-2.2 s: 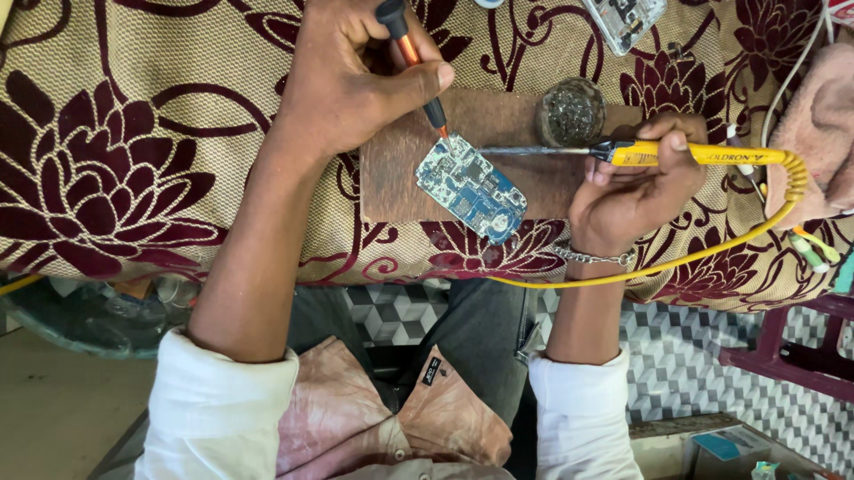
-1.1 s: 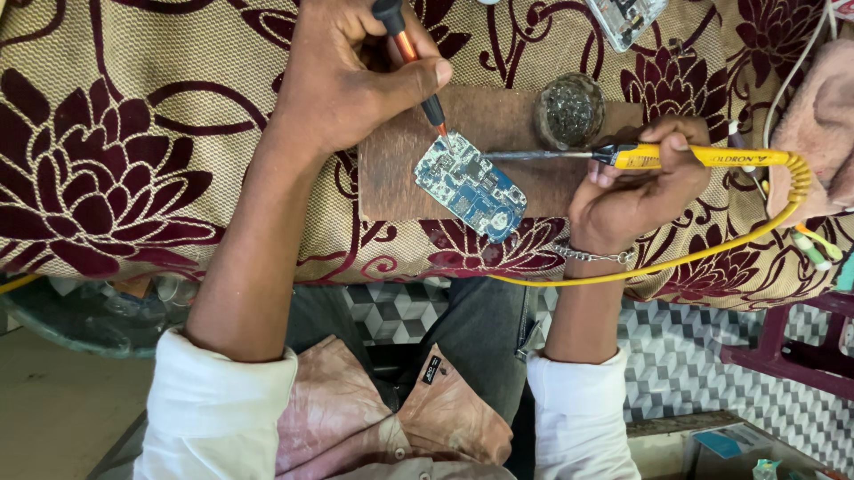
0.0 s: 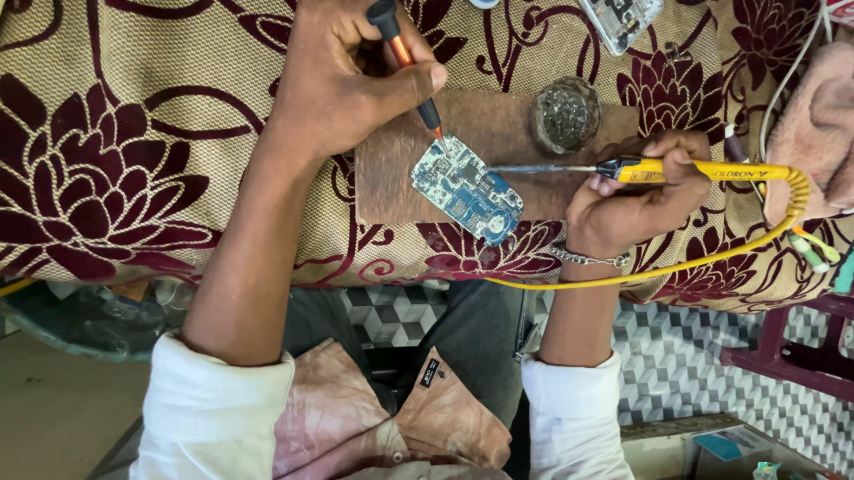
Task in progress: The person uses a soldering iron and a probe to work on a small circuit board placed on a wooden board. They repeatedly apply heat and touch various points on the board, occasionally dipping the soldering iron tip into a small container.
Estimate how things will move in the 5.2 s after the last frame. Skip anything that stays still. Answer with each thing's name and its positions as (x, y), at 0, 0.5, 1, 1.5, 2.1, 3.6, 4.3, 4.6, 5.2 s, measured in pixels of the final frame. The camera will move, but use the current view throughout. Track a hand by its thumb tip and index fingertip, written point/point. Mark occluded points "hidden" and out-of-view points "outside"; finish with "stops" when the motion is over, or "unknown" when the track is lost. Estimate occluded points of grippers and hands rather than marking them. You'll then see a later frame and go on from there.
yellow soldering iron: (651, 171) (648, 163) (644, 161) (639, 151) (639, 151) (626, 148) (627, 145) (629, 126) (620, 116)
right hand: (699, 160)/(676, 150) (691, 149)/(666, 146) (690, 147)/(660, 148) (684, 137)/(655, 138) (678, 133)/(647, 136) (650, 128)/(645, 125) (643, 112)/(635, 123) (640, 84)/(634, 104) (635, 79)/(626, 97)

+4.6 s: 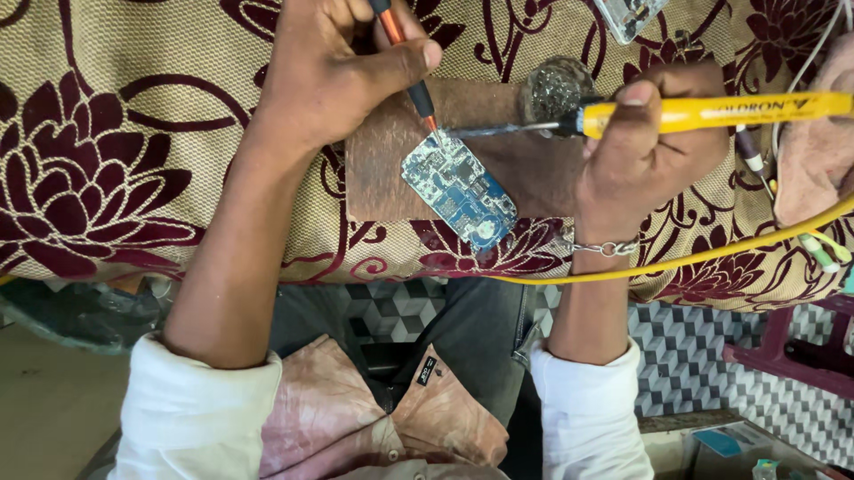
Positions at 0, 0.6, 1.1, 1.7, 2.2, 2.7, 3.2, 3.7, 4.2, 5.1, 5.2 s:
left hand: (433, 49)/(411, 52) (435, 50)/(419, 59) (435, 47)/(416, 55) (435, 51)/(422, 54) (437, 54)/(422, 56) (438, 53)/(423, 52) (446, 49)/(426, 50) (449, 51)/(430, 49) (453, 54)/(436, 50) (452, 52)/(432, 54) (454, 49)/(428, 57)
right hand: (648, 75)/(641, 95) (643, 69)/(633, 88) (662, 72)/(636, 97) (673, 94)/(650, 111) (674, 94)/(652, 102) (675, 89)/(651, 108) (673, 83)/(652, 103) (677, 82)/(647, 106) (681, 79)/(652, 103) (689, 90)/(662, 104) (688, 91)/(662, 104)

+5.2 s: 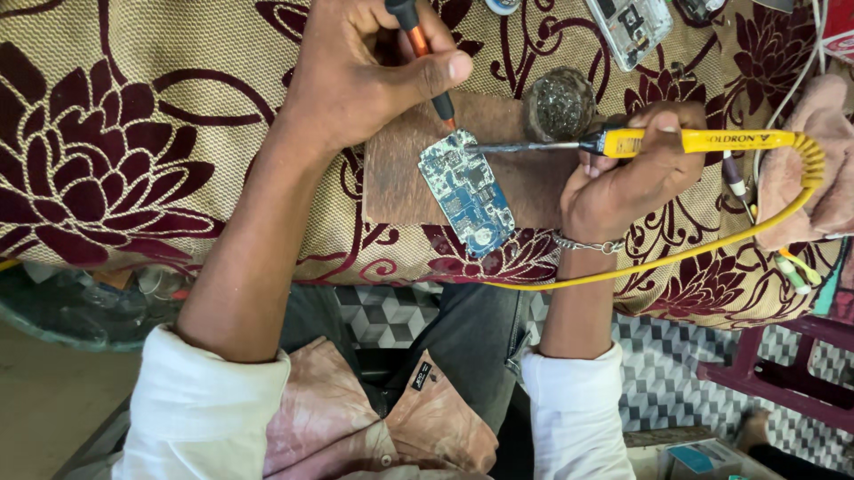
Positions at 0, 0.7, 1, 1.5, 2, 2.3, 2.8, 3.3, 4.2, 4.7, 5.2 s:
left hand: (466, 64)/(440, 71) (449, 44)/(412, 53) (448, 43)/(411, 57) (447, 44)/(418, 59) stops
right hand: (680, 119)/(654, 129) (684, 120)/(656, 132) (682, 122)/(647, 137) (682, 120)/(653, 131) (684, 126)/(648, 136) (694, 122)/(654, 136) (674, 122)/(646, 137) (692, 119)/(651, 135) (688, 128)/(642, 140) stops

